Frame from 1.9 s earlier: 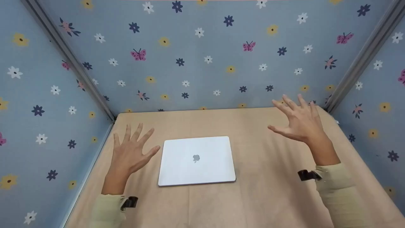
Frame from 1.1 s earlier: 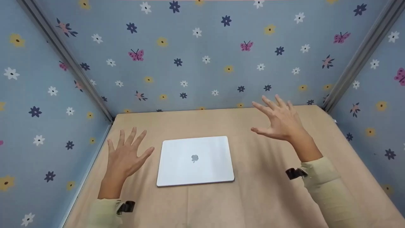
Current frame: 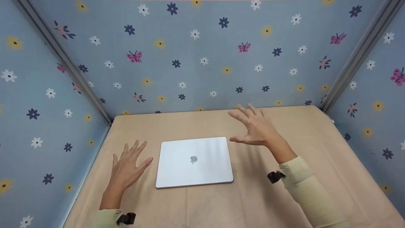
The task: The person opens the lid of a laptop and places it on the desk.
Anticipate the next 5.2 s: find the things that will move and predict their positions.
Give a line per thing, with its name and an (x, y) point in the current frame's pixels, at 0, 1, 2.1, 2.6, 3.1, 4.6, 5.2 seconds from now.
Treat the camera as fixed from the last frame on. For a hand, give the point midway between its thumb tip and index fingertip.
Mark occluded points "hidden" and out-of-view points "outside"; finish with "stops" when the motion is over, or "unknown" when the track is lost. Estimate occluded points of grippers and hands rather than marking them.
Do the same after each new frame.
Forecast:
left hand: (145, 147) (147, 156) (157, 170) (158, 174) stops
right hand: (226, 122) (209, 137) (198, 155) (192, 163) (191, 169) stops

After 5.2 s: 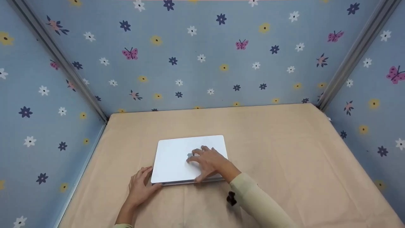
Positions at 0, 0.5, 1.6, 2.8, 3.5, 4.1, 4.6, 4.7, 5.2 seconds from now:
right hand: (187, 168) (187, 168) (187, 165) (187, 161) (187, 160) (187, 157) (187, 153) stops

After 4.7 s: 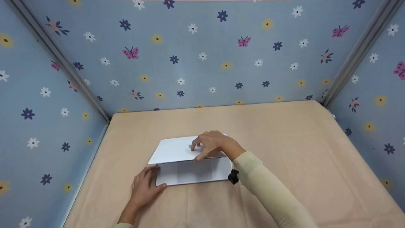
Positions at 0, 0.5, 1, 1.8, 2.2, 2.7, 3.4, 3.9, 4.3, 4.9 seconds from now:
silver laptop: (192, 158) (193, 158) (193, 158) (193, 158) (193, 158) (193, 158) (193, 155) (193, 151) stops
right hand: (190, 152) (190, 149) (190, 147) (190, 142) (190, 139) (190, 136) (188, 128) (189, 118) (189, 109) (189, 109)

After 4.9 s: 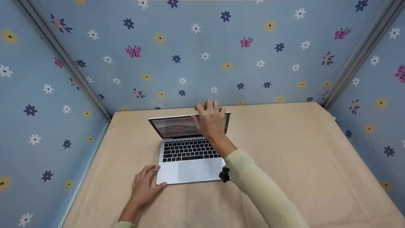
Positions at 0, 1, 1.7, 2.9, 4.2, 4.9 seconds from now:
silver laptop: (194, 148) (193, 148) (193, 144) (193, 143) (193, 140) (193, 139)
right hand: (190, 108) (193, 111) (193, 119) (192, 121) (192, 114) (195, 111)

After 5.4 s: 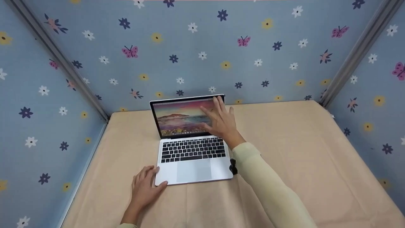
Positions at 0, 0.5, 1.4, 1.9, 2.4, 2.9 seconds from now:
right hand: (197, 112) (206, 110) stops

